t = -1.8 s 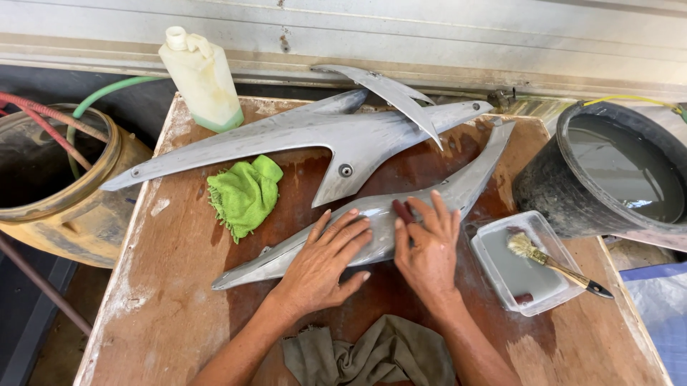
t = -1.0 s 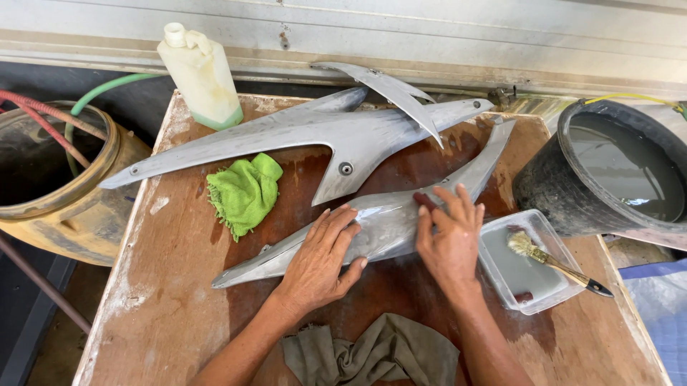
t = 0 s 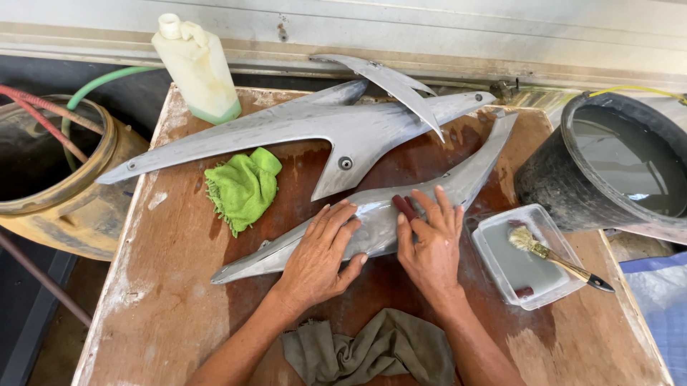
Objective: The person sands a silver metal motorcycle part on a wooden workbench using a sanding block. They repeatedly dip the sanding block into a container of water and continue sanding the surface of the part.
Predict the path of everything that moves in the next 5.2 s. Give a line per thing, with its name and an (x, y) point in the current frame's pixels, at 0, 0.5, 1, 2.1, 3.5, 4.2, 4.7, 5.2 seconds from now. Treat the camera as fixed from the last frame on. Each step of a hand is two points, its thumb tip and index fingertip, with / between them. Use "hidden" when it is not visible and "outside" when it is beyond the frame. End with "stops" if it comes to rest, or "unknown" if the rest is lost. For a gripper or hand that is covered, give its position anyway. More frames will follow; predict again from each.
dark red sanding block: (405, 207) (388, 221) (385, 225) (419, 221) (427, 205) (402, 221) (427, 203) (396, 212)
left hand: (365, 256)/(358, 222) (362, 256)/(358, 221) (361, 256)/(357, 221) (364, 259)/(369, 223) (364, 257)/(377, 227) stops
right hand: (400, 217)/(403, 229) (387, 230)/(388, 240) (385, 234)/(383, 242) (415, 230)/(418, 244) (425, 216)/(426, 224) (401, 231)/(398, 232) (422, 212)/(422, 222) (394, 222)/(394, 232)

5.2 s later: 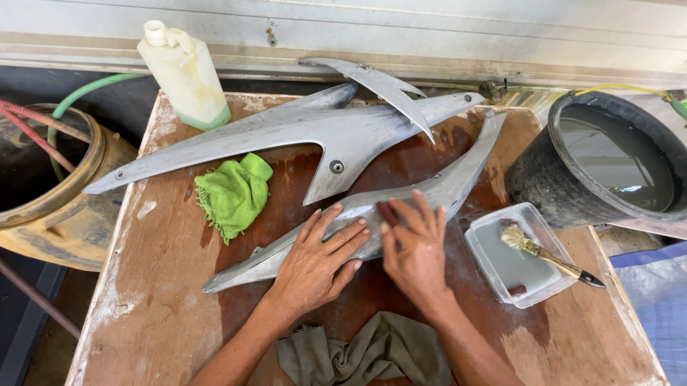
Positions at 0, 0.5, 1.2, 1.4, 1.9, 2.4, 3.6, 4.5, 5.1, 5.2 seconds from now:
dark red sanding block: (388, 213) (376, 215) (414, 205) (391, 226) (401, 219) (524, 245) (478, 229) (436, 220) (419, 228) (439, 213)
left hand: (357, 261)/(368, 231) (358, 260)/(369, 230) (358, 260)/(369, 230) (357, 261)/(369, 231) (357, 263)/(369, 234) (480, 301)/(497, 275) (452, 253)/(460, 236) (390, 239)/(392, 212) stops
right hand: (385, 223)/(386, 234) (373, 227)/(376, 237) (412, 215)/(415, 229) (389, 236)/(388, 244) (399, 232)/(403, 240) (518, 254)/(525, 270) (481, 240)/(490, 250) (430, 226)/(428, 223) (417, 235)/(415, 232) (433, 219)/(433, 221)

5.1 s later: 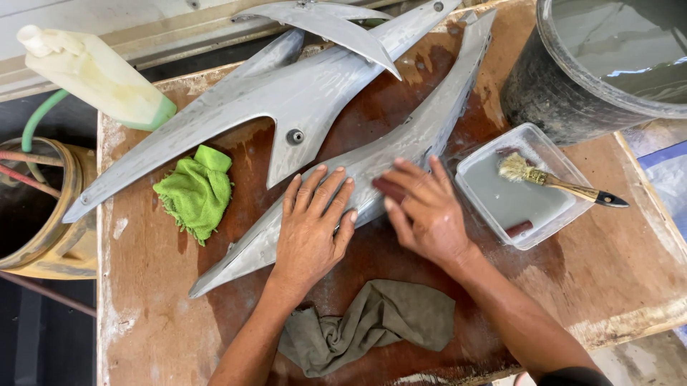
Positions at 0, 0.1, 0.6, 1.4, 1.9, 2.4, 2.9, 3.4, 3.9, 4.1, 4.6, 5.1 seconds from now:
dark red sanding block: (389, 189) (407, 167) (394, 172) (376, 172) (396, 154) (408, 152) (396, 184) (407, 177) (419, 170) (419, 174) (397, 196) (402, 191)
right hand: (387, 198)/(385, 194) (400, 176)/(403, 177) (387, 181)/(392, 184) (374, 183)/(374, 179) (392, 167)/(396, 172) (403, 163)/(407, 173) (392, 195)/(386, 187) (401, 184)/(401, 181) (416, 180)/(409, 169) (414, 184)/(409, 171) (391, 207)/(387, 191) (397, 202)/(392, 187)

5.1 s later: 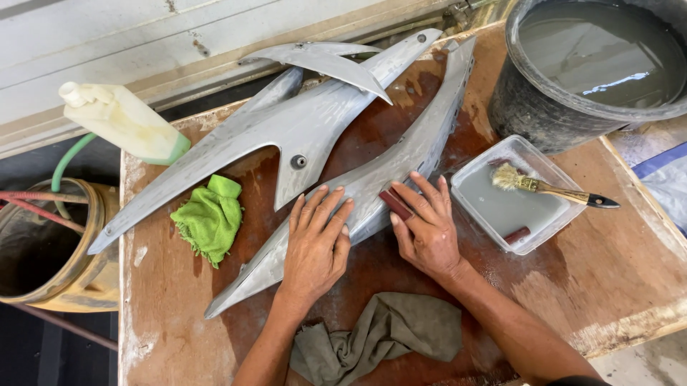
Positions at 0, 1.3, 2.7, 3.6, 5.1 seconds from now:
dark red sanding block: (396, 204) (378, 213) (363, 199) (339, 201) (362, 181)
left hand: (342, 227)/(353, 202) (313, 214)/(332, 194) (305, 213)/(322, 188) (301, 214)/(305, 181) (304, 216)/(303, 179)
right hand: (392, 215)/(387, 201) (374, 222)/(370, 210) (361, 210)/(364, 212) (337, 215)/(342, 218) (360, 193)/(368, 204)

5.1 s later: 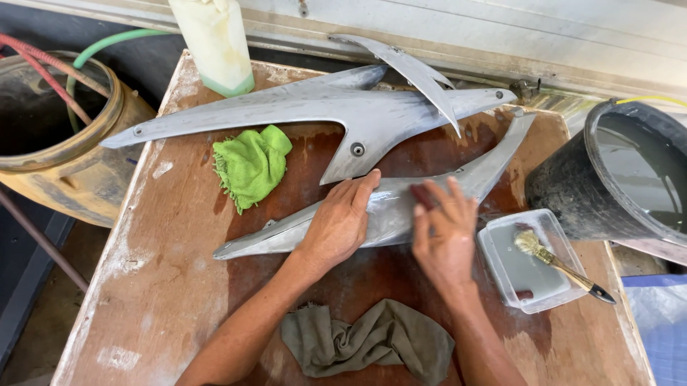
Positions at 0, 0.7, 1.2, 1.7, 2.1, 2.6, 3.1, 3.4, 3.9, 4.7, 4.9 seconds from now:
dark red sanding block: (423, 196) (425, 203) (404, 213) (410, 214) (423, 212) (417, 220) (465, 208) (457, 208) (448, 215) (441, 214) (433, 212)
left hand: (358, 204)/(376, 171) (359, 206)/(380, 172) (361, 206)/(380, 172) (359, 206)/(380, 171) (359, 206)/(380, 173) (365, 208)/(382, 176) (427, 239)/(439, 206) (411, 253)/(417, 215) (414, 263)/(416, 219) (408, 262)/(409, 219) (393, 269)/(388, 226)
right hand: (418, 206)/(418, 218) (421, 213)/(422, 221) (399, 222)/(398, 223) (406, 224)/(403, 223) (418, 223)/(416, 226) (412, 230)/(409, 223) (458, 217)/(452, 208) (452, 216)/(446, 218) (443, 226)/(443, 214) (437, 224)/(433, 210) (428, 224)/(426, 220)

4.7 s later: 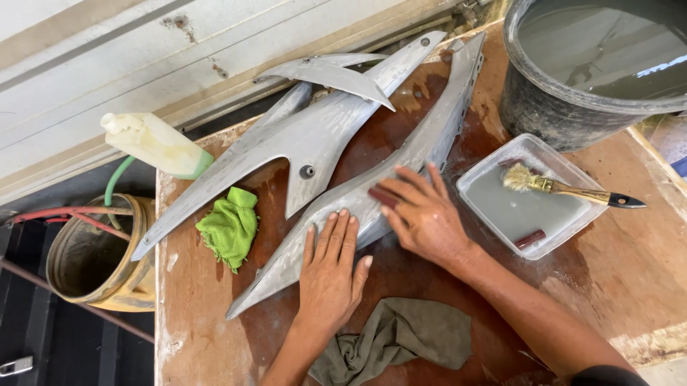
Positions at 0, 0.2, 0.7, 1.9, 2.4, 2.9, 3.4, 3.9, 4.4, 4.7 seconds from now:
dark red sanding block: (385, 197) (379, 198) (351, 222) (369, 215) (399, 192) (390, 210) (402, 195) (397, 198) (390, 204) (394, 198)
left hand: (368, 257)/(352, 218) (354, 271)/(335, 233) (346, 280)/(322, 244) (347, 226)/(340, 191) (363, 237)/(357, 202) stops
right hand: (386, 209)/(377, 197) (377, 213)/(380, 208) (351, 236)/(353, 234) (367, 229)/(370, 225) (398, 202)/(399, 199) (388, 220)/(383, 208) (399, 203)/(397, 197) (395, 206)/(397, 205) (387, 214)/(388, 212) (389, 207)/(396, 212)

